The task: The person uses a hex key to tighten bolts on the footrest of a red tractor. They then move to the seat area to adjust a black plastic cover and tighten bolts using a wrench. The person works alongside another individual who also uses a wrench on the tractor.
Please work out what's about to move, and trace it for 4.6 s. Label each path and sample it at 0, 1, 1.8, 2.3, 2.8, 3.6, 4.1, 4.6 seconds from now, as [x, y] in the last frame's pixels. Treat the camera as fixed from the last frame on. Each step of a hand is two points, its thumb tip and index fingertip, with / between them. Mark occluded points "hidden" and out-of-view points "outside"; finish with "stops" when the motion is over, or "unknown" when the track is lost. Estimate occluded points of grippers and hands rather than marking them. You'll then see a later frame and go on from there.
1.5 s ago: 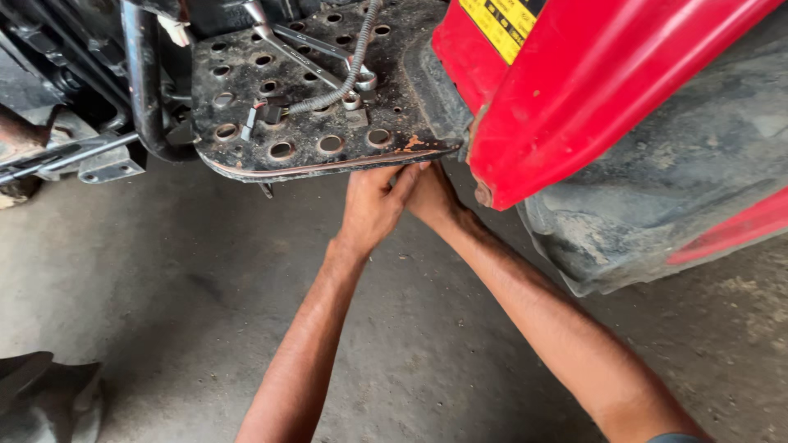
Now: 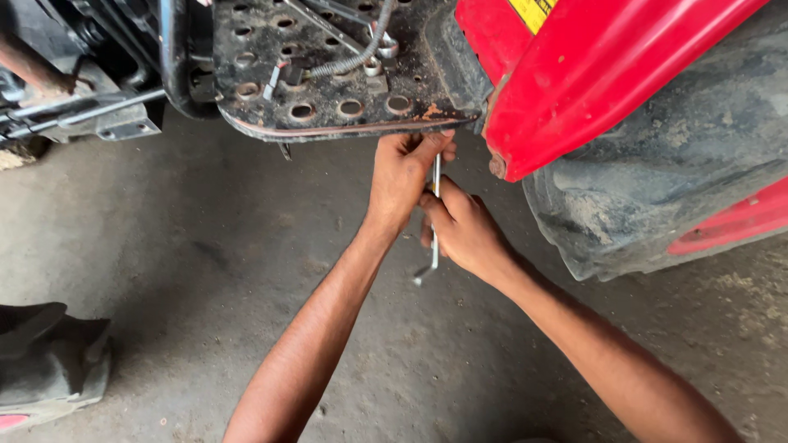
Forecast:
long silver offset ring spanner with yellow band: [436, 209] hidden [445, 217] [433, 212] [422, 208] [412, 175] [422, 201] [447, 218]
left hand: [448, 127]/[452, 134] [432, 143]/[427, 130] [450, 131]/[452, 128] [438, 139]/[439, 124] [441, 139]/[441, 146] [427, 148]/[426, 138] [442, 137]/[444, 139] [443, 135]/[452, 127]
right hand: [422, 198]/[421, 208] [402, 161]/[402, 155] [440, 208]/[443, 221] [400, 147]/[400, 136] [418, 202]/[419, 199] [413, 159]/[411, 151] [418, 193]/[417, 188] [429, 192]/[426, 203]

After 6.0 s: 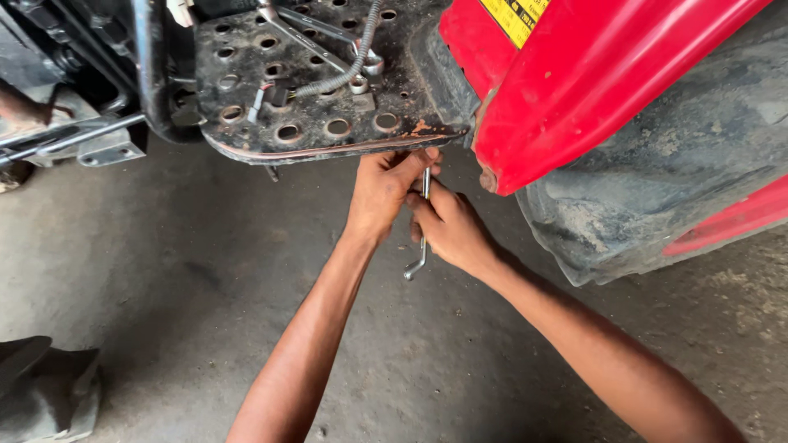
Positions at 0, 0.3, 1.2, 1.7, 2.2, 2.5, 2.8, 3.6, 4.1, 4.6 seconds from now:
long silver offset ring spanner with yellow band: [424, 212] [407, 200] [404, 208] [448, 234] hidden hidden hidden [434, 222] [458, 236] [454, 235]
left hand: [429, 153]/[433, 152] [432, 153]/[432, 137] [426, 157]/[421, 152] [431, 147]/[438, 146] [436, 149]/[434, 130] [434, 150]/[430, 136] [432, 151]/[429, 145] [434, 149]/[435, 140] [433, 157]/[437, 150] [429, 150]/[438, 157]
right hand: [417, 199]/[418, 208] [397, 165]/[396, 155] [398, 191]/[399, 178] [421, 215]/[409, 221] [390, 161]/[391, 154] [404, 176]/[400, 165] [407, 177]/[401, 164] [417, 210]/[419, 218] [435, 218]/[427, 206] [423, 216]/[421, 203]

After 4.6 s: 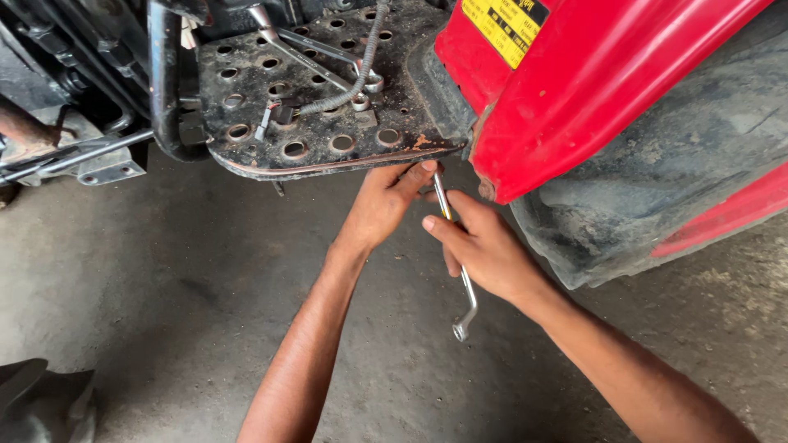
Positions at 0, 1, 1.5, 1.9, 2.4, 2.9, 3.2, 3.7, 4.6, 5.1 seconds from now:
long silver offset ring spanner with yellow band: [456, 244] [428, 223] [417, 215] [433, 242] [453, 244] [432, 223] [432, 226] stops
left hand: [430, 163]/[437, 169] [430, 162]/[418, 165] [409, 163]/[416, 162] [426, 162]/[430, 177] [425, 156]/[437, 154] [415, 148]/[428, 144] [433, 166]/[429, 150] [436, 166]/[435, 168] [431, 164]/[428, 154] [432, 164]/[433, 174]
right hand: [426, 226]/[423, 214] [391, 186]/[398, 176] [407, 200]/[411, 201] [413, 231]/[408, 237] [426, 222]/[414, 228] [420, 205]/[415, 206] [391, 176]/[394, 163] [424, 213]/[421, 197] [396, 179]/[398, 174] [424, 213]/[420, 207]

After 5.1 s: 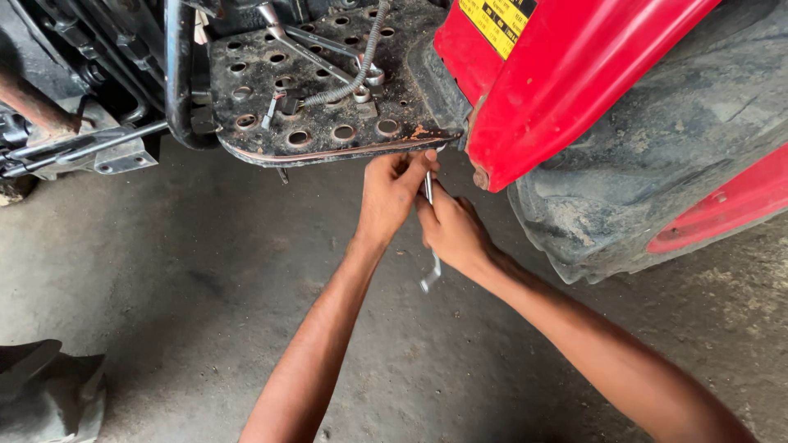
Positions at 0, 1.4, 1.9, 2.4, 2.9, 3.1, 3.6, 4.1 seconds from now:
long silver offset ring spanner with yellow band: [432, 219] [421, 174] [418, 183] [418, 216] [436, 230] [442, 230] [442, 223] [426, 198]
left hand: [430, 154]/[432, 165] [428, 155]/[434, 163] [424, 155]/[430, 155] [427, 149]/[431, 160] [436, 147]/[439, 153] [435, 148]/[444, 149] [438, 173]/[439, 173] [442, 155]/[436, 161]
right hand: [422, 203]/[419, 197] [484, 139]/[481, 145] [486, 132]/[480, 136] [483, 131]/[477, 133] [487, 130]/[483, 125] [486, 130]/[480, 128] stops

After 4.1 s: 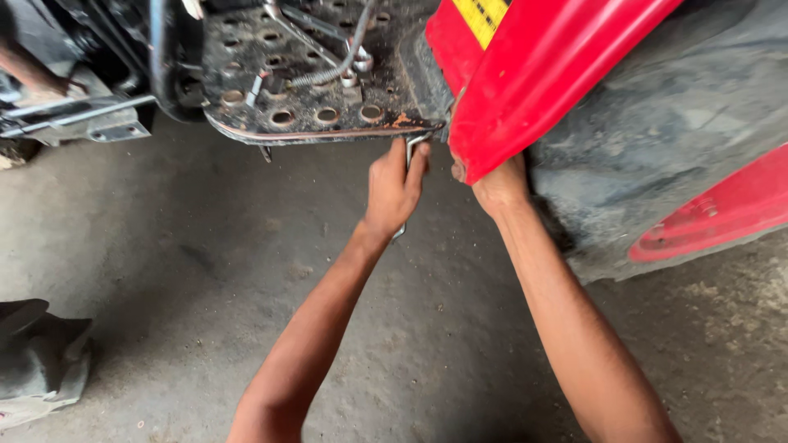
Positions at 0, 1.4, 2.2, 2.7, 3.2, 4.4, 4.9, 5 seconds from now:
long silver offset ring spanner with yellow band: [408, 187] [433, 218] [429, 212] [420, 208] [422, 212] [295, 15] [274, 31] [274, 31]
left hand: [425, 145]/[420, 151] [431, 167]/[427, 160] [427, 173]/[421, 168] [422, 169]/[418, 162] [415, 162]/[422, 186] [351, 152]/[377, 167] [353, 143]/[367, 156] [356, 146]/[369, 167]
right hand: [467, 122]/[465, 126] [475, 130]/[473, 133] [477, 136]/[471, 142] [474, 139]/[467, 144] [427, 236]/[405, 231] [280, 31]/outside [367, 40]/[363, 30] [369, 14]/[358, 8]

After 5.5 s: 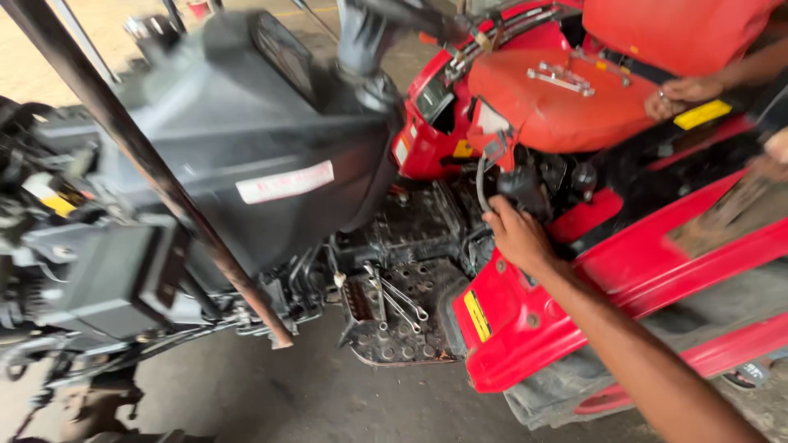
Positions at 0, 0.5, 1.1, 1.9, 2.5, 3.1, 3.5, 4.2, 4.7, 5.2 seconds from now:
left hand: [372, 390]/[379, 399] [398, 405]/[409, 420] outside unknown
right hand: [488, 212]/[492, 205] [468, 243]/[466, 223] outside unknown

